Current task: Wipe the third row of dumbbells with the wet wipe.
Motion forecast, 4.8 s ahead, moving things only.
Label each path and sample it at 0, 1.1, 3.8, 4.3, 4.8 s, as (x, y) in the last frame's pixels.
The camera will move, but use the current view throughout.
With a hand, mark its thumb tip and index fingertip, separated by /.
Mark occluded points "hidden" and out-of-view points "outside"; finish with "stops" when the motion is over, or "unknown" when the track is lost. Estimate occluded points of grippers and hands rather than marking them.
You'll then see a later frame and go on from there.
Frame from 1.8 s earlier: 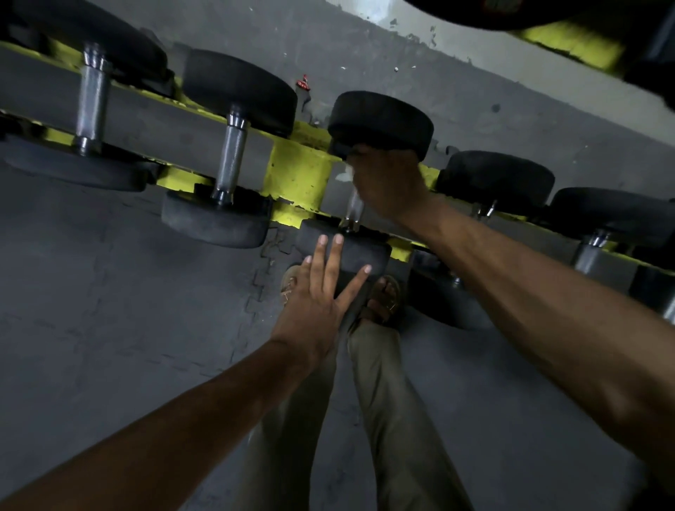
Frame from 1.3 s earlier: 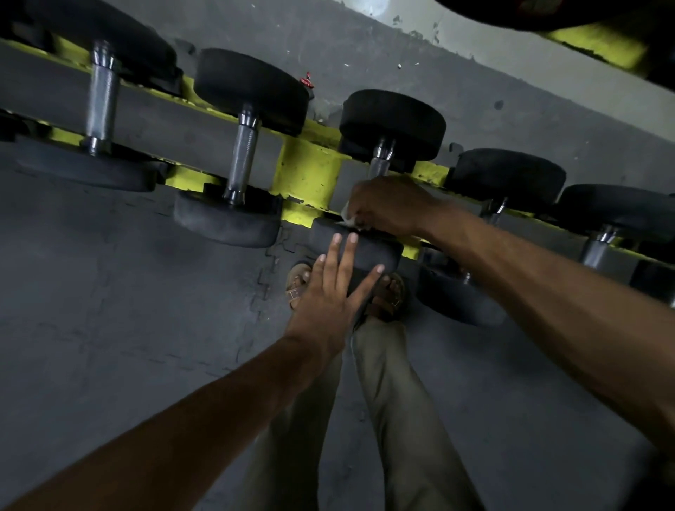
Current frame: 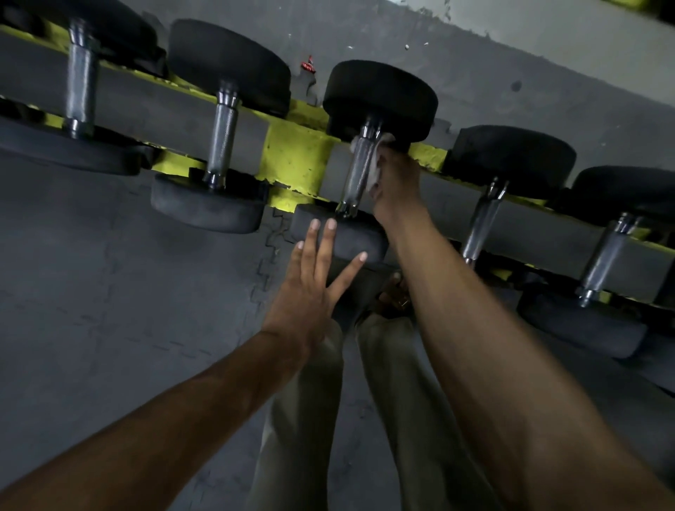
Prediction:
white wet wipe: (374, 160) hidden hidden (343, 203) (365, 175)
right hand: (375, 150)/(370, 151) (341, 202)/(348, 205) unknown

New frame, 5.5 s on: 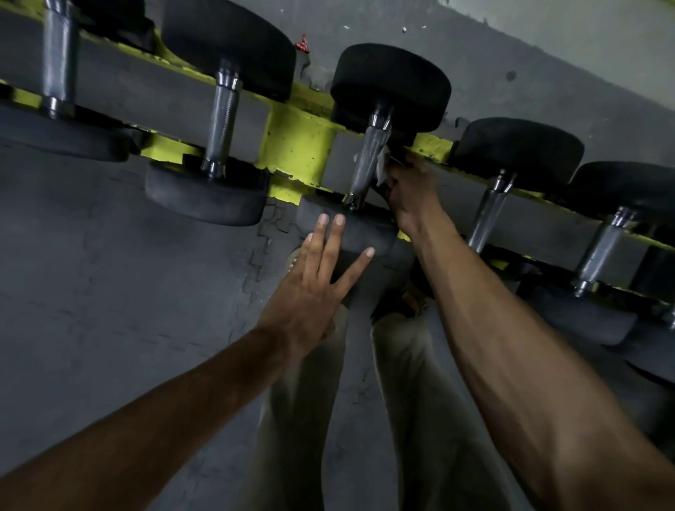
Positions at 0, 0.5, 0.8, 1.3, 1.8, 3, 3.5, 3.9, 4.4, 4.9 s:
white wet wipe: (381, 164) (379, 141) (357, 145) (356, 169) (356, 194) (365, 199) (354, 162) (340, 197) (480, 239) (474, 253)
left hand: (331, 296)/(362, 239) (335, 295)/(364, 239) (326, 284)/(365, 242) (328, 282)/(362, 238) (328, 286)/(363, 239) (334, 278)/(361, 235) (336, 283)/(365, 240) (335, 293)/(366, 235) (441, 337)/(479, 277) (464, 341)/(484, 280)
right hand: (381, 170)/(378, 160) (390, 142)/(386, 145) (371, 141)/(362, 136) (347, 195)/(359, 206) (359, 192)/(370, 185) (368, 199)/(369, 209) (372, 149)/(361, 147) (354, 187)/(352, 191) (485, 239)/(480, 241) (478, 258)/(480, 249)

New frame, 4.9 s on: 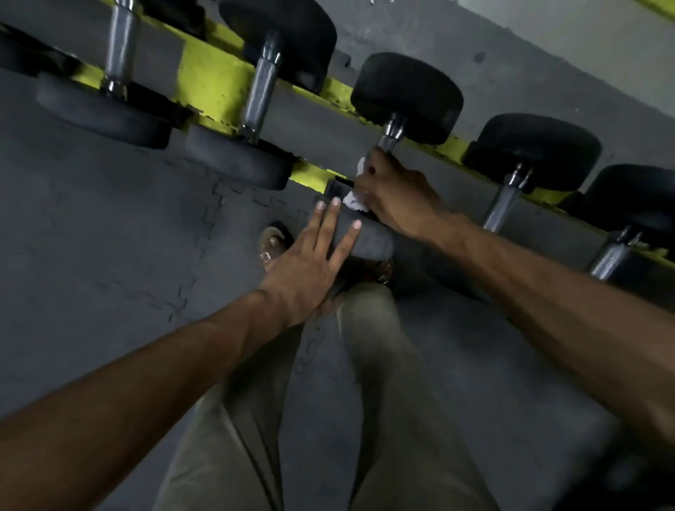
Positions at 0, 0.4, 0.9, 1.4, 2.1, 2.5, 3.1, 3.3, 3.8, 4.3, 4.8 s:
white wet wipe: (355, 193) (381, 193) (370, 157) (384, 163) (347, 199) (348, 197) (351, 194) (366, 198) (376, 126) (389, 143) (361, 168)
left hand: (339, 281)/(349, 213) (339, 299)/(348, 214) (332, 288)/(350, 215) (330, 293)/(352, 217) (346, 302)/(352, 215) (345, 302)/(353, 216) (346, 300)/(352, 215) (346, 299)/(353, 215) (348, 300)/(353, 217) (346, 298)/(354, 216) (340, 299)/(352, 217)
right hand: (358, 198)/(363, 191) (379, 200)/(374, 196) (389, 161)/(373, 160) (401, 160)/(393, 161) (356, 196)/(356, 191) (355, 196)/(360, 202) (356, 194)/(361, 190) (371, 196)/(381, 191) (397, 140)/(382, 137) (396, 143)/(387, 142) (369, 160)/(370, 157)

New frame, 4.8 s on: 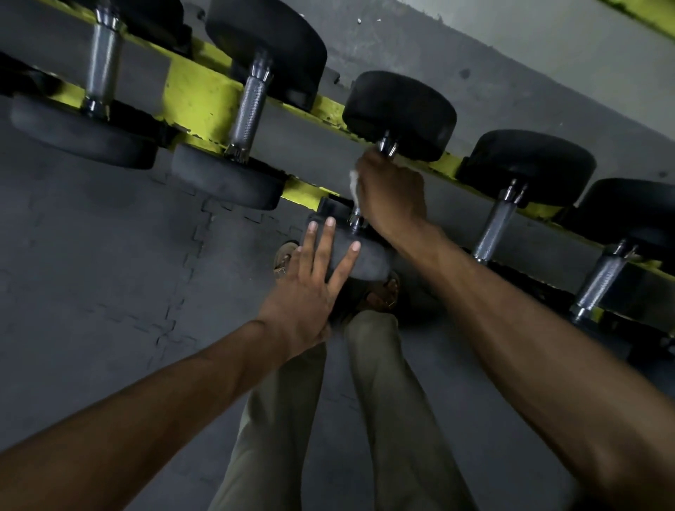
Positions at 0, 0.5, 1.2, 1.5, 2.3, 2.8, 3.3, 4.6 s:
white wet wipe: (354, 188) (361, 187) (371, 187) (371, 209) (372, 156) (365, 172) hidden (371, 151)
right hand: (362, 179)/(363, 176) (346, 211)/(359, 218) (369, 181)/(372, 176) (378, 207)/(382, 217) (388, 164)/(381, 158) (377, 172)/(372, 156) (353, 213)/(355, 209) (394, 147)/(376, 140)

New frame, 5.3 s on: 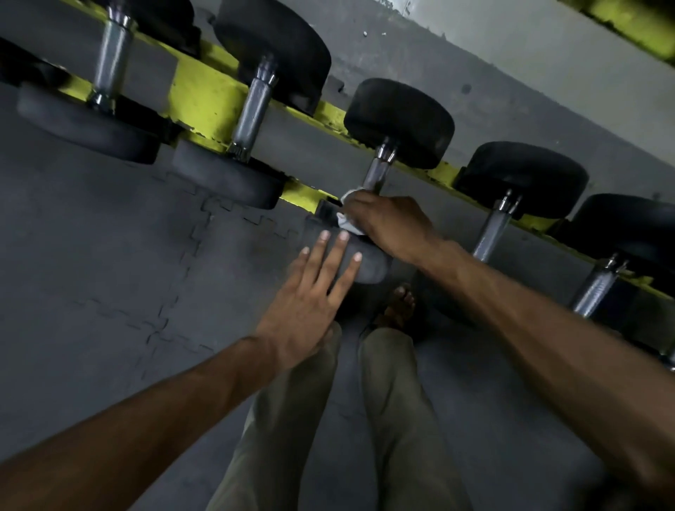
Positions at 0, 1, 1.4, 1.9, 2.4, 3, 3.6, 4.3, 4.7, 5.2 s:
white wet wipe: (349, 214) (371, 220) (377, 164) (377, 162) (345, 209) (352, 201) (359, 193) (369, 155) (374, 161) (354, 203)
right hand: (346, 221)/(347, 212) (369, 228)/(363, 232) (394, 168)/(378, 161) (394, 170)/(390, 167) (356, 209)/(351, 202) (346, 215)/(350, 214) (367, 202)/(356, 186) (388, 168)/(370, 158) (389, 170)/(380, 167) (365, 201)/(360, 197)

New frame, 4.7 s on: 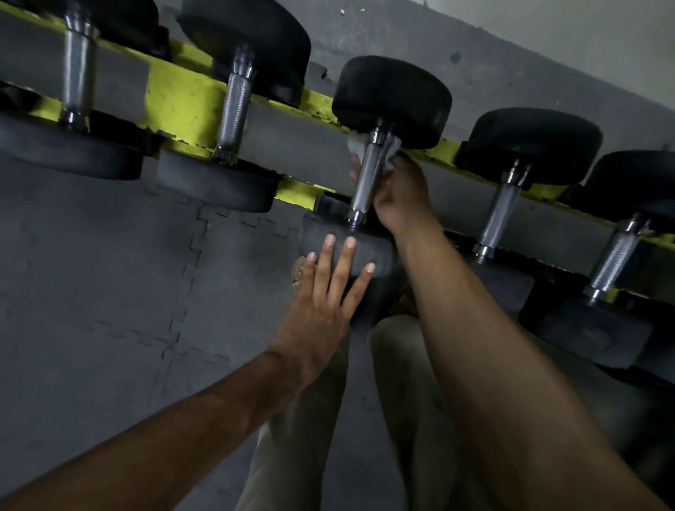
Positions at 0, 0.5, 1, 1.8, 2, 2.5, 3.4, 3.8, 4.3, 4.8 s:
white wet wipe: (367, 148) (352, 195) (354, 222) (491, 232) (491, 233) (484, 181) (488, 178) (501, 186) (489, 178) (515, 191)
left hand: (347, 304)/(360, 253) (342, 301)/(359, 253) (341, 311)/(366, 253) (474, 355)/(518, 278) (478, 355)/(518, 278) (480, 364)/(517, 280) (472, 353)/(515, 282) (479, 358)/(517, 281) (475, 344)/(518, 281) (479, 343)/(518, 280)
right hand: (385, 156)/(375, 154) (364, 192)/(357, 188) (360, 216)/(347, 221) (496, 227)/(499, 215) (506, 230)/(511, 225) (519, 182)/(489, 175) (498, 184)/(502, 187) (500, 192)/(495, 192) (511, 183)/(494, 176) (513, 193)/(506, 191)

